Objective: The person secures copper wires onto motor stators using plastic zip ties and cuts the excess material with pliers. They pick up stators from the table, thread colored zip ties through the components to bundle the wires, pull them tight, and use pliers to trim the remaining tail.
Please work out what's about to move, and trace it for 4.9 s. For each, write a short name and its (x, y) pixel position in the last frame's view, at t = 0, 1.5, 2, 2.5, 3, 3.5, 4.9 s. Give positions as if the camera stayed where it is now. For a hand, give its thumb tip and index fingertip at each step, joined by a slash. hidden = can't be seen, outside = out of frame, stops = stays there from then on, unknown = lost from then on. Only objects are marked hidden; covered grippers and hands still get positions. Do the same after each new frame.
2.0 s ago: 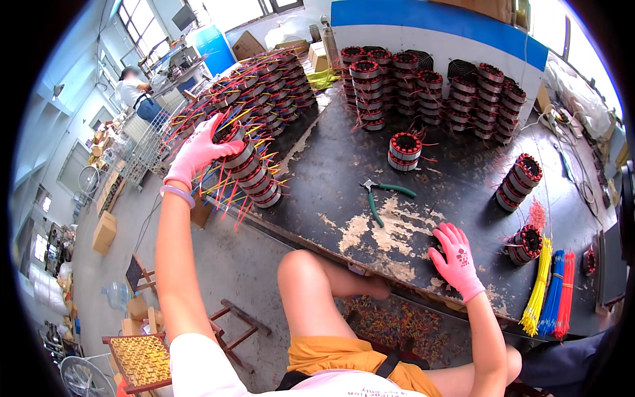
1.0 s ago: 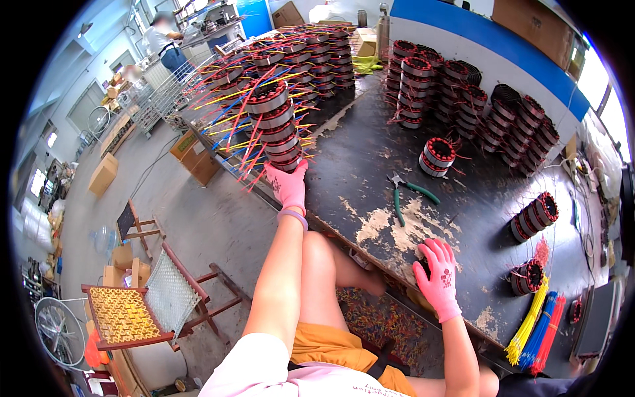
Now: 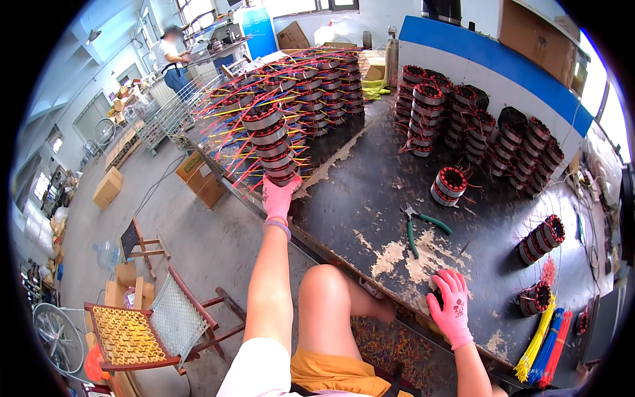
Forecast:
copper-wound motor stator: (450, 184) (450, 184) (454, 184) (465, 297) (463, 309) (464, 304) (462, 310)
left hand: (297, 179)/(272, 170) (385, 230)/(385, 212) (384, 230)/(386, 212) (441, 313)/(458, 293) (436, 318)/(454, 309) (451, 329)/(463, 311) (451, 295)/(467, 290)
right hand: (430, 297)/(436, 278) (438, 222)/(448, 206) (440, 202)/(446, 193) (450, 327)/(458, 308) (521, 359)/(523, 367) (528, 374)/(528, 375) (454, 326)/(461, 320)

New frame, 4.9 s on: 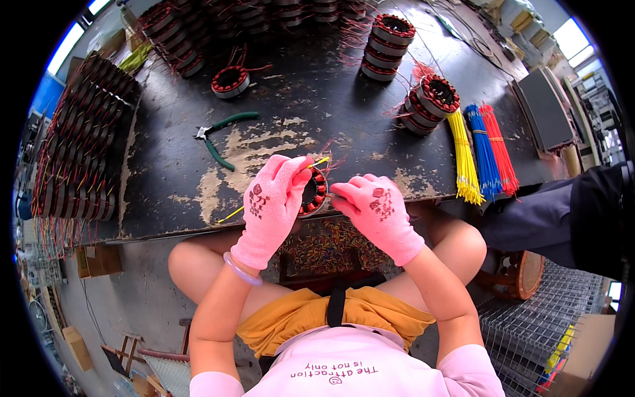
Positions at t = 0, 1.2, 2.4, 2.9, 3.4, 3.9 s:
copper-wound motor stator: (309, 191) (307, 200) (305, 200) (307, 206) hidden hidden
left hand: (293, 180)/(306, 160) (304, 180)/(308, 165) (305, 178)/(307, 162) (309, 187)/(313, 173) (325, 190)/(323, 180) (322, 189)/(323, 180)
right hand: (335, 203)/(339, 190) (376, 141)/(373, 133) (319, 171)/(316, 176) (341, 185)/(338, 177) (339, 177)/(337, 174) (340, 189)/(337, 169)

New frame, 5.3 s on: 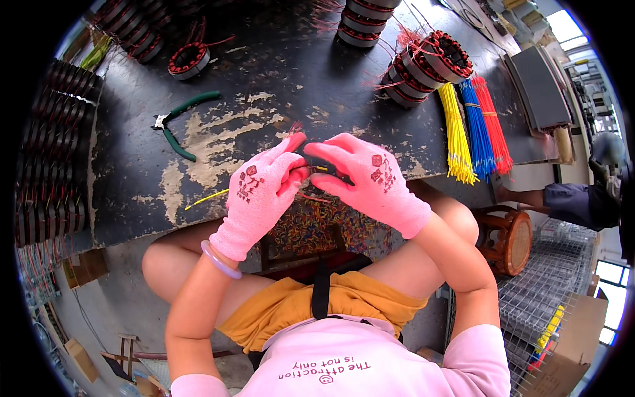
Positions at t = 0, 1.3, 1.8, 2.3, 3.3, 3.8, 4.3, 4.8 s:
yellow wire tie: (253, 181) (253, 182) (253, 182) (258, 185) (250, 187) (257, 179) (266, 169) (244, 180)
left hand: (296, 175)/(298, 163) (293, 175)/(298, 163) (293, 177)/(297, 168) (303, 178)/(305, 168) (306, 177)/(309, 166) (321, 172)/(316, 157) (324, 165)/(318, 159) (292, 163)/(286, 146)
right hand: (319, 175)/(316, 150) (318, 179)/(323, 149) (365, 192)/(374, 194) (315, 168)/(316, 177) (321, 178)/(333, 174) (338, 170)/(334, 154) (343, 158)/(341, 150) (324, 174)/(311, 162)

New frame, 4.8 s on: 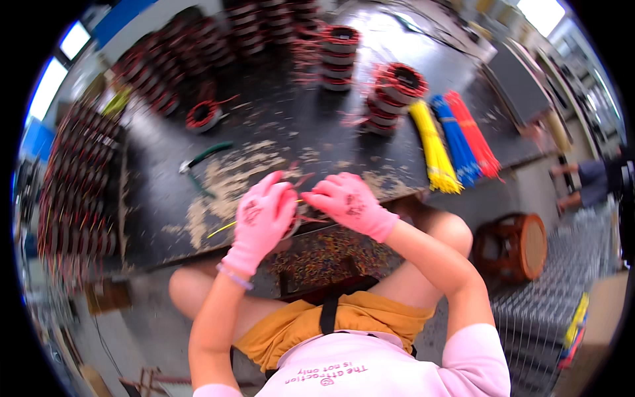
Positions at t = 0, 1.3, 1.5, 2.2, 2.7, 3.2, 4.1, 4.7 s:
copper-wound motor stator: (290, 218) (282, 221) (287, 219) (289, 232) hidden hidden hidden hidden
yellow wire tie: (254, 214) (271, 209) (252, 219) (262, 214) stops
blue wire tie: hidden (245, 214) (263, 210) (249, 210) (264, 216) (267, 214) (269, 213) (273, 213)
left hand: (291, 198)/(285, 186) (269, 209)/(272, 189) (280, 197)/(280, 179) (296, 208)/(294, 200) (306, 215)/(303, 207) stops
right hand: (319, 206)/(307, 196) (316, 195)/(318, 192) (294, 190)/(296, 195) (312, 201)/(311, 195) (314, 204)/(315, 193) (317, 209)/(315, 210) (319, 202)/(317, 209) (317, 206)/(322, 192)

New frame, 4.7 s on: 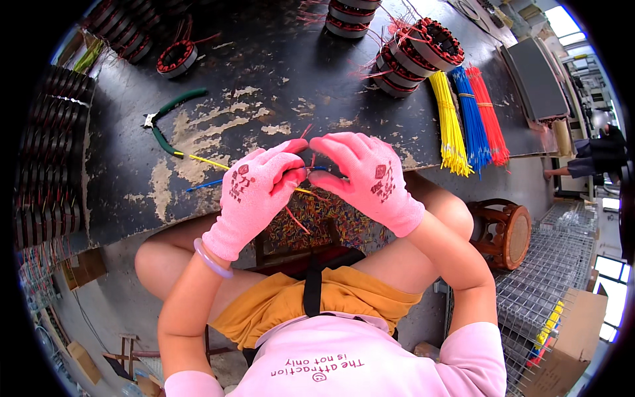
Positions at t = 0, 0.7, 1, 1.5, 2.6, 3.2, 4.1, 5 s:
yellow wire tie: (245, 173) (248, 172) (246, 170) (246, 170) (252, 174) (260, 173) (245, 162) (249, 161)
blue wire tie: (254, 174) (254, 173) (253, 173) (252, 174) (241, 181) (262, 179) (237, 182) (239, 175)
red wire tie: hidden hidden hidden hidden hidden hidden (513, 134) (248, 171)
left hand: (295, 174)/(295, 164) (297, 173)/(298, 163) (292, 177)/(295, 166) (298, 175)/(297, 165) (268, 164)/(278, 141) (272, 161)/(283, 136) (334, 163)/(335, 116) (278, 148)/(280, 130)
right hand: (311, 168)/(319, 151) (314, 176)/(316, 167) (319, 170)/(327, 160) (320, 174)/(326, 156) (304, 169)/(317, 170) (512, 144)/(512, 147) (529, 180)/(528, 180) (301, 154)/(301, 149)

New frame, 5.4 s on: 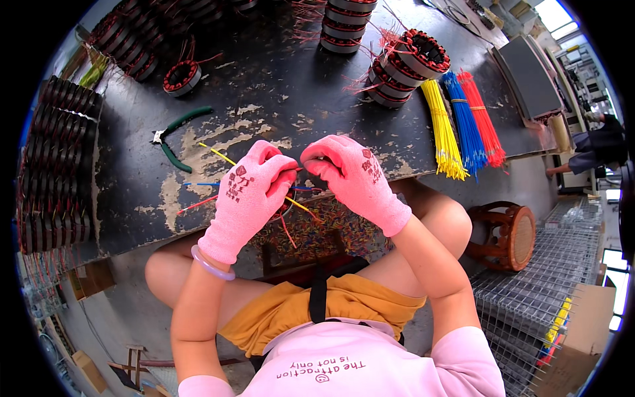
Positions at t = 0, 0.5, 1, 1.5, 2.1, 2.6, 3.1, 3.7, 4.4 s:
red wire tie: (243, 190) (254, 187) (258, 186) (258, 186) (258, 187) (257, 187) (254, 189) stops
left hand: (290, 175)/(291, 166) (299, 179)/(297, 172) (294, 181)/(297, 173) (296, 181)/(299, 172) (298, 181)/(300, 174) (300, 183)/(301, 176) (293, 186)/(296, 177) stops
right hand: (311, 166)/(309, 159) (312, 164)/(313, 151) (316, 177)/(317, 175) (316, 169)/(320, 155) (314, 175)/(313, 173) (316, 175)/(312, 190) (353, 168)/(358, 181) (319, 193)/(318, 192) (315, 187)/(321, 179)

